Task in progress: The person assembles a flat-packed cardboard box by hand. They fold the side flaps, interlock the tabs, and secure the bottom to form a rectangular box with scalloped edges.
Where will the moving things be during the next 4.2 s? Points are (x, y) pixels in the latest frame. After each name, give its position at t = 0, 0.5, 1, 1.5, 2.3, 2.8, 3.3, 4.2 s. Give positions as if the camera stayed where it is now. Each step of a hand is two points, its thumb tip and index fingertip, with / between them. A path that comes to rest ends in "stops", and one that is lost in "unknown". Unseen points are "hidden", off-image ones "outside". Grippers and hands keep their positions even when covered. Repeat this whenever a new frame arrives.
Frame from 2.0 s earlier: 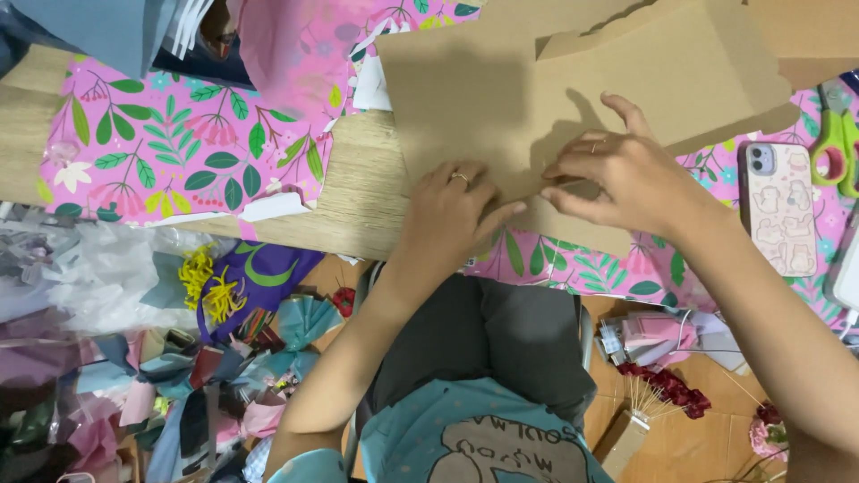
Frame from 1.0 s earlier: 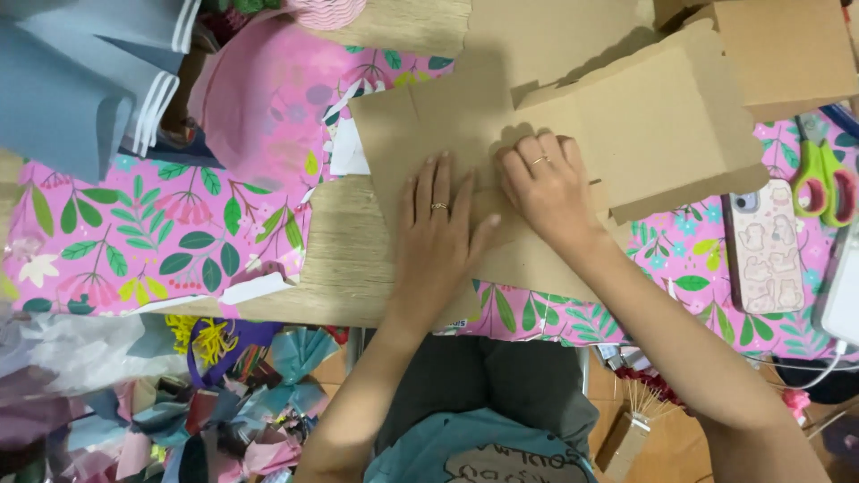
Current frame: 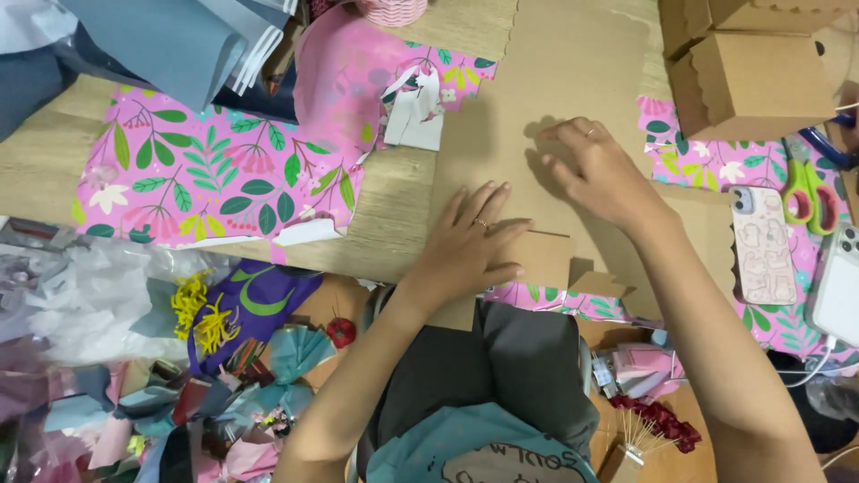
left hand: (522, 273)/(526, 225) (527, 261)/(517, 195) (529, 261)/(509, 190) (531, 259)/(495, 175) (471, 218)/(457, 177) (458, 227)/(445, 186) (459, 227)/(445, 185) (462, 306)/(453, 277)
right hand: (541, 155)/(542, 142) (531, 136)/(540, 126) (541, 150)/(543, 149) (539, 216)/(515, 192) (567, 172)/(550, 146) (492, 110)/(469, 99) (476, 150)/(468, 150) (443, 180)/(446, 175)

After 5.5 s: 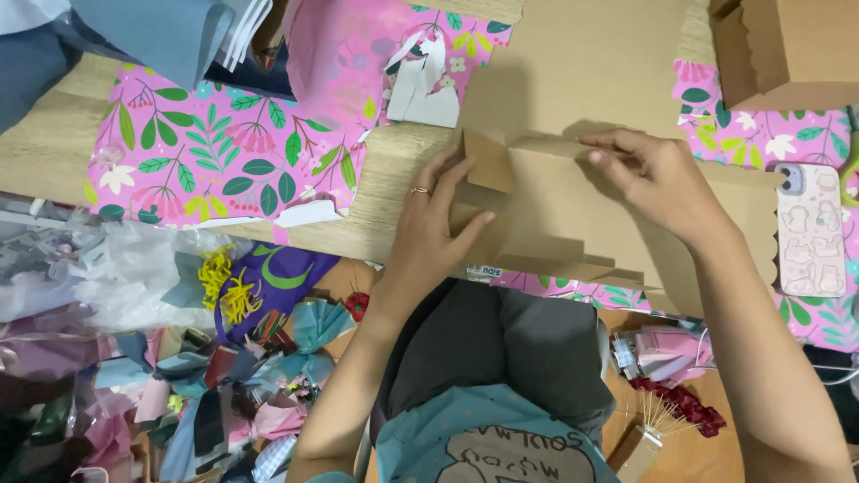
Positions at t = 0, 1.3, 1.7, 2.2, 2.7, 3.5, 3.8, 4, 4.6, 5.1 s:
brown cardboard box with scalloped edges: (604, 217) (550, 275) (547, 270) (518, 241) (501, 241) (500, 234) (504, 234) (502, 233) (509, 233) (510, 237)
left hand: (489, 214)/(475, 161) (546, 129)/(541, 129) (558, 99)/(557, 114) (625, 103)/(609, 113) (613, 156)/(608, 154) (626, 171)/(614, 179) (626, 174)/(615, 185) (619, 173)/(621, 182) (634, 194)/(640, 169) (650, 182)/(652, 185)
right hand: (595, 156)/(585, 145) (612, 196)/(602, 163) (628, 208)/(616, 169) (621, 220)/(629, 171) (601, 236)/(606, 178) (633, 189)/(624, 194) (628, 188)/(626, 207) (626, 185)/(623, 204) (639, 210)/(640, 180) (616, 210)/(642, 171)

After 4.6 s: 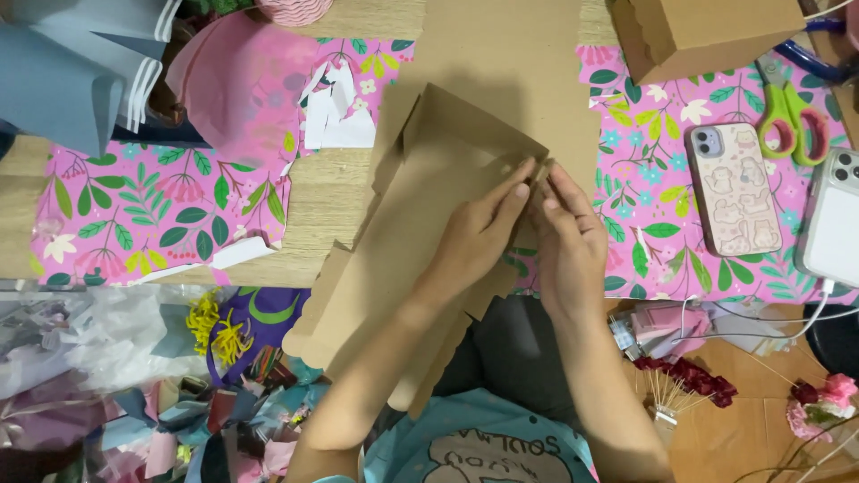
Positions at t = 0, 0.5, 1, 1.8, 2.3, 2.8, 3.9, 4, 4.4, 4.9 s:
brown cardboard box with scalloped edges: (427, 241) (427, 245) (532, 257) (488, 155) (498, 149) (503, 152) stops
left hand: (522, 187)/(536, 160) (526, 174)/(548, 174) (482, 198)/(510, 166) (471, 299)/(467, 273) (480, 284)/(492, 257) (483, 271)/(494, 250) (478, 273)/(489, 263) (478, 273)/(489, 263) (481, 279)/(493, 267) (481, 284)/(490, 274)
right hand: (546, 199)/(548, 169) (524, 203)/(550, 160) (563, 161)/(540, 126) (563, 207)/(551, 207) (500, 262)/(504, 272) (516, 272)/(514, 279) (517, 269)/(512, 280) (517, 269)/(512, 280) (510, 267)/(507, 277) (498, 263)/(501, 273)

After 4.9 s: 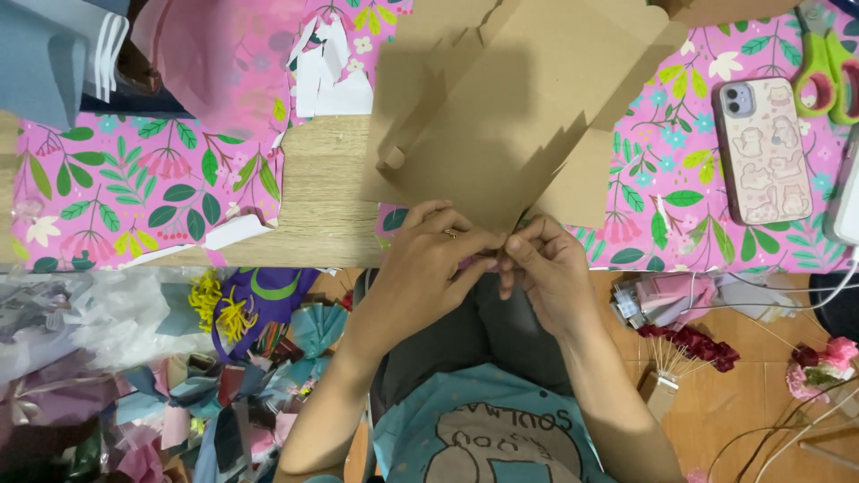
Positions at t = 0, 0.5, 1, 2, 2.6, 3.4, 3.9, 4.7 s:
brown cardboard box with scalloped edges: (517, 118) (513, 119) (515, 133) (530, 130) (539, 116) (514, 146) (525, 139) (530, 106)
left hand: (492, 262)/(502, 251) (488, 266)/(488, 254) (457, 67)/(429, 68) (482, 89)/(462, 99) (481, 41)/outside (486, 77)/(474, 52) (474, 12)/outside (568, 165)/(561, 167)
right hand: (509, 238)/(512, 248) (561, 217)/(560, 218) (605, 176)/(596, 160) (593, 186)/(608, 139) (584, 220)/(569, 174) (583, 231)/(571, 183) (591, 198)/(582, 158) (611, 194)/(630, 141)

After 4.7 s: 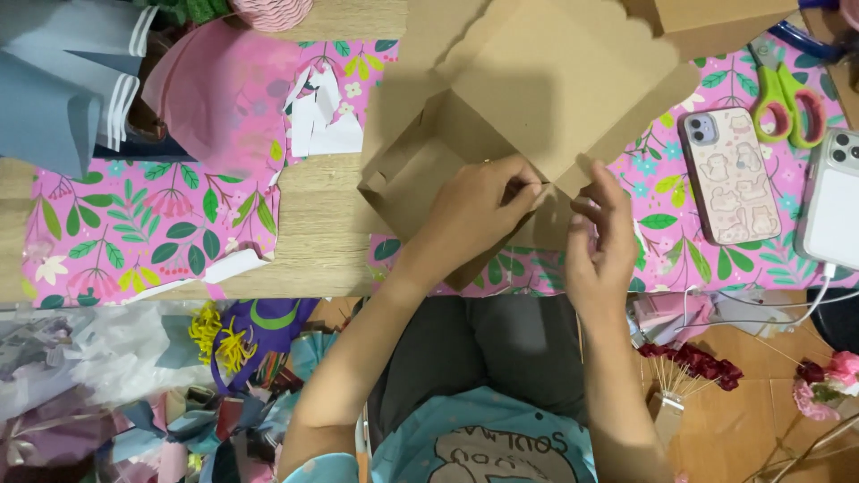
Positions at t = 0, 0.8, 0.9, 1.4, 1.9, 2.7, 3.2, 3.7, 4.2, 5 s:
brown cardboard box with scalloped edges: (503, 141) (486, 153) (487, 153) (489, 155) (490, 155) (492, 159) (497, 155) (559, 159) (554, 152) (555, 152)
left hand: (539, 193)/(534, 195) (508, 199)/(507, 207) (507, 197)/(507, 204) (509, 202)/(511, 207) (512, 211)/(515, 211) (506, 228)/(511, 224) (532, 235)/(546, 225) (540, 231)/(553, 226) (534, 233)/(540, 224) (547, 244)/(549, 233)
right hand: (584, 218)/(595, 170) (527, 228)/(521, 232) (528, 228)/(521, 229) (530, 233)/(522, 228) (526, 233)/(521, 238) (528, 243)/(529, 253) (530, 244)/(534, 247) (577, 248)/(569, 251) (579, 241)/(567, 247) (580, 237)/(581, 260)

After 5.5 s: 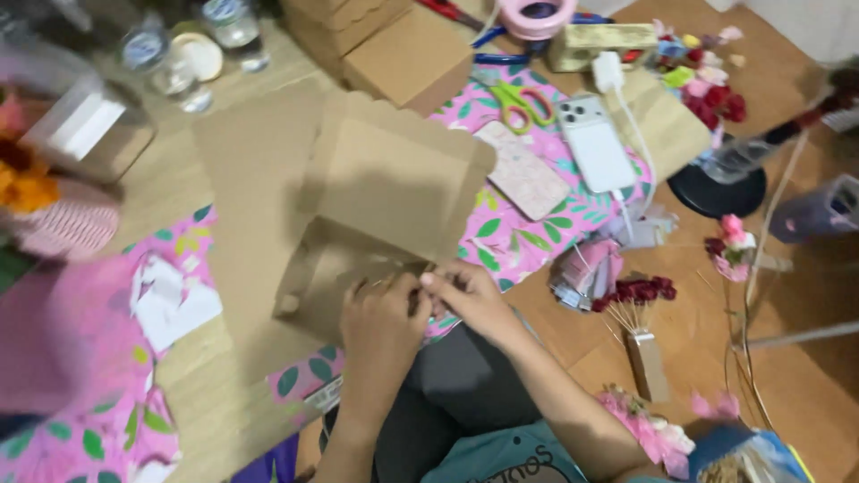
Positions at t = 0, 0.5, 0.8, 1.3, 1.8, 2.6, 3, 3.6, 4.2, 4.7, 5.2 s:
brown cardboard box with scalloped edges: (376, 228) (367, 231) (374, 209) (279, 268) (298, 277) (324, 262) (331, 263) (332, 264) (326, 268) stops
left hand: (423, 290)/(419, 292) (419, 294)/(410, 285) (324, 327)/(327, 291) (324, 348)/(326, 340) (321, 341)/(339, 339) (379, 291)/(379, 289) stops
right hand: (425, 277)/(428, 293) (417, 267)/(423, 278) (423, 236)/(444, 250) (332, 191)/(333, 192) (295, 215)/(288, 215) (399, 276)/(409, 263) (419, 268)/(419, 272) (420, 274)/(419, 272) (405, 281)/(406, 282) (400, 286)/(400, 281) (393, 289)/(393, 286)

